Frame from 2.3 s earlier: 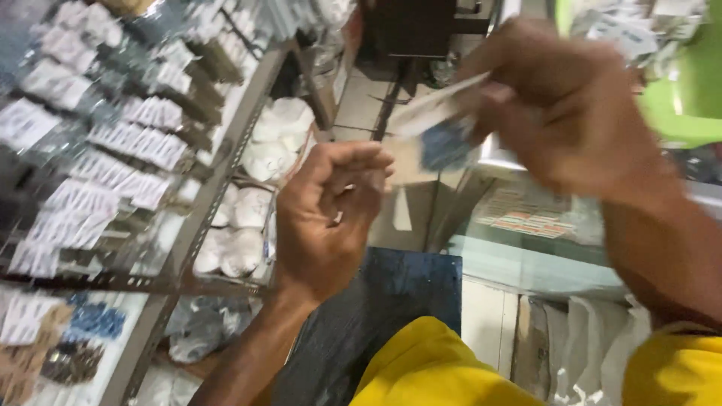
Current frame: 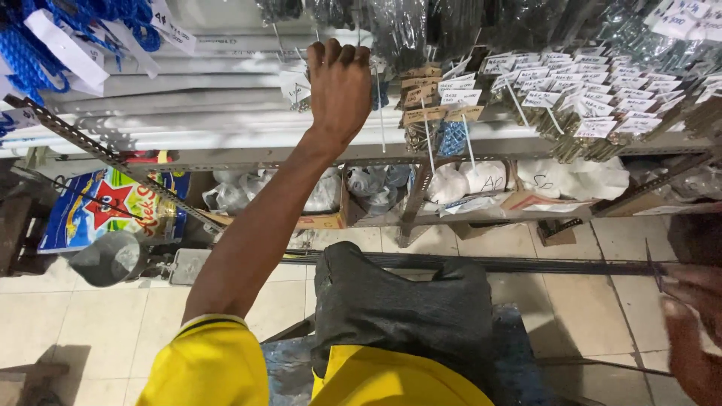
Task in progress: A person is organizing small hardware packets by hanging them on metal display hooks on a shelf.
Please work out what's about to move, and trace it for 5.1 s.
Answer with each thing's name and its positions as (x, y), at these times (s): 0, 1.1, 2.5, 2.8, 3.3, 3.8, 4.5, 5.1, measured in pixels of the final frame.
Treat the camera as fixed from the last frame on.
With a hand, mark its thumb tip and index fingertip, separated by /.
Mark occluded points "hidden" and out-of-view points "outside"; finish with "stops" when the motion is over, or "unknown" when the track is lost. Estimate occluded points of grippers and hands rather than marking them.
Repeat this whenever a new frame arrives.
white-label packet of blue screws: (377, 90) (371, 178) outside outside hidden hidden hidden hidden
left hand: (354, 75)/(361, 57) (346, 161)/(349, 153) outside outside (621, 355)/(633, 351) (408, 218)/(414, 219) (409, 222)/(414, 221) (418, 230)/(423, 225)
right hand: (674, 303)/(668, 275) (518, 266)/(510, 251) outside outside unknown

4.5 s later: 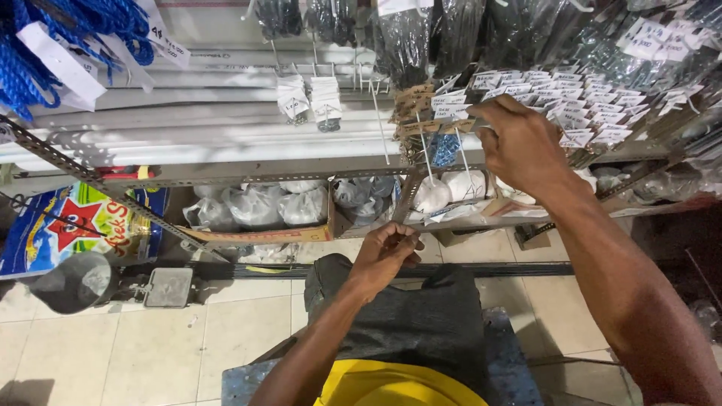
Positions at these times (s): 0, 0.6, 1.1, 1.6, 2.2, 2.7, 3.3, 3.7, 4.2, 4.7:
brown-label packet of blue screws: (448, 143) (452, 149) (463, 206) (538, 290) outside outside stops
small white-label packet of blue screws: hidden hidden (445, 132) (445, 132) (445, 132) (445, 132) (445, 132) (445, 132) (442, 132) (457, 175)
left hand: (416, 237)/(418, 235) (423, 244)/(425, 238) (437, 246)/(437, 234) (518, 304)/(516, 297) outside outside (540, 345)/(540, 341) (462, 302)/(463, 305) (458, 305)/(461, 307) (456, 294)/(459, 295)
right hand: (483, 134)/(470, 121) (473, 141)/(467, 146) (495, 189)/(484, 201) (574, 284)/(570, 275) outside outside (671, 289)/(665, 272) (475, 130)/(473, 100) (477, 127)/(463, 126) (488, 166)/(479, 167)

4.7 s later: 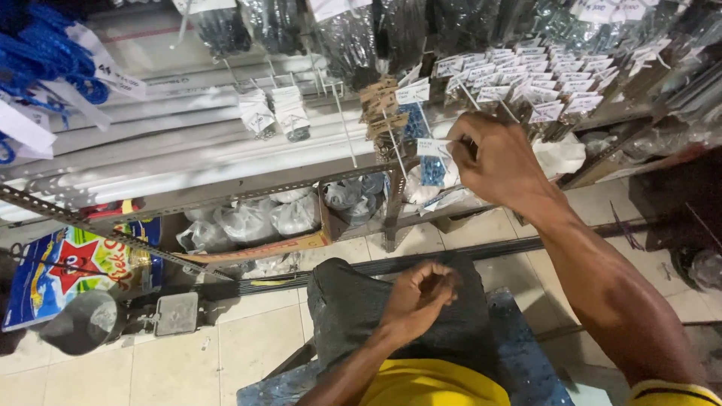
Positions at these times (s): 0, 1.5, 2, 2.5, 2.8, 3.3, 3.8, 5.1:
small white-label packet of blue screws: (434, 162) hidden outside hidden hidden hidden hidden hidden
small white-label packet of blue screws: (415, 112) (415, 112) (415, 112) (415, 112) (415, 112) (407, 113) (410, 121) (560, 283)
left hand: (450, 280)/(453, 281) (644, 404)/(656, 387) (614, 382)/(626, 371) (518, 325)/(523, 306) (442, 274)/(446, 270) (428, 272)/(431, 268) (428, 263)/(431, 262) (562, 312)/(533, 310)

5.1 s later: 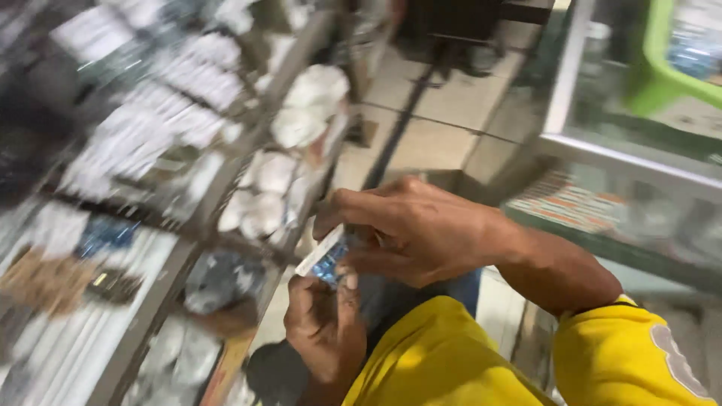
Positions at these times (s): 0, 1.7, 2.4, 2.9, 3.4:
small white-label packet of blue screws: (96, 235) (96, 235) (99, 234) (108, 232) (155, 262)
left hand: (345, 280)/(337, 293) (344, 289)/(345, 267) (288, 329)/(292, 315) (286, 332)/(290, 320) (251, 311)/(250, 299)
right hand: (338, 264)/(320, 238) (362, 166)/(343, 150) (129, 211)/(75, 222) (130, 211)/(99, 221) (165, 224)/(131, 245)

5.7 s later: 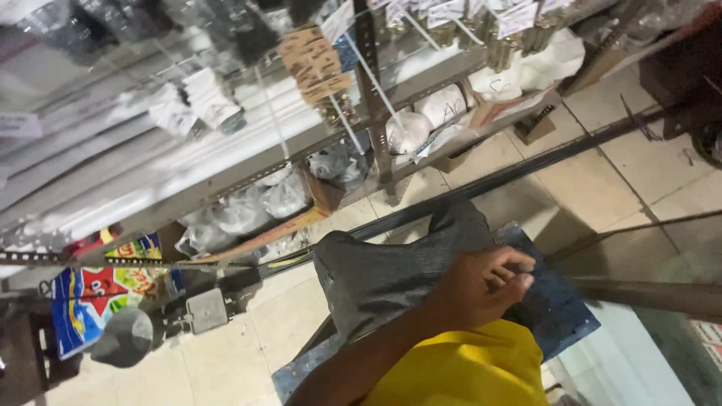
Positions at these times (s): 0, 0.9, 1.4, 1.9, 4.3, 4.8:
small white-label packet of blue screws: (342, 41) (340, 45) (345, 51) (371, 121) hidden hidden
left hand: (528, 282)/(533, 267) (440, 287)/(444, 277) (443, 284)/(444, 274) (439, 274)/(443, 265) (455, 268)/(461, 220) (353, 190)/(353, 190)
right hand: (600, 191)/(582, 160) (375, 60)/(356, 41) (365, 50)/(351, 41) (413, 102)/(367, 96) (684, 229)/(672, 208) (363, 89)/(341, 66)

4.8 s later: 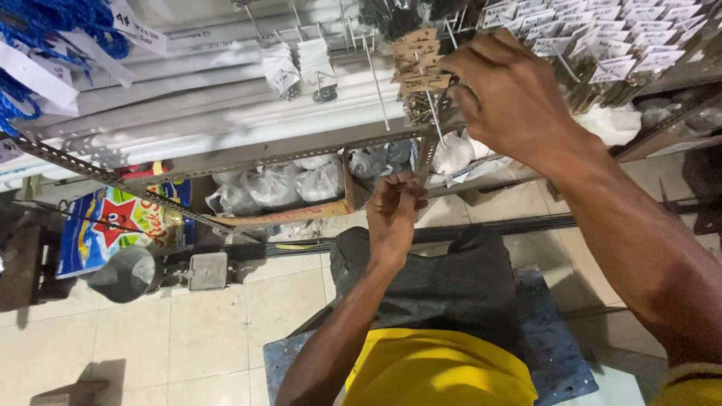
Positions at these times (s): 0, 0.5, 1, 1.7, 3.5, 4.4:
brown-label packet of brass screws: (423, 96) (421, 100) (437, 176) (501, 234) hidden hidden
left hand: (413, 183)/(413, 183) (416, 184)/(414, 178) (429, 198)/(411, 174) (522, 260)/(516, 236) (557, 311)/(560, 298) (469, 278)/(474, 275)
right hand: (460, 91)/(448, 64) (453, 89)/(441, 93) (471, 157)/(456, 163) (589, 265)/(580, 244) (707, 272)/(694, 260) (460, 82)/(445, 82)

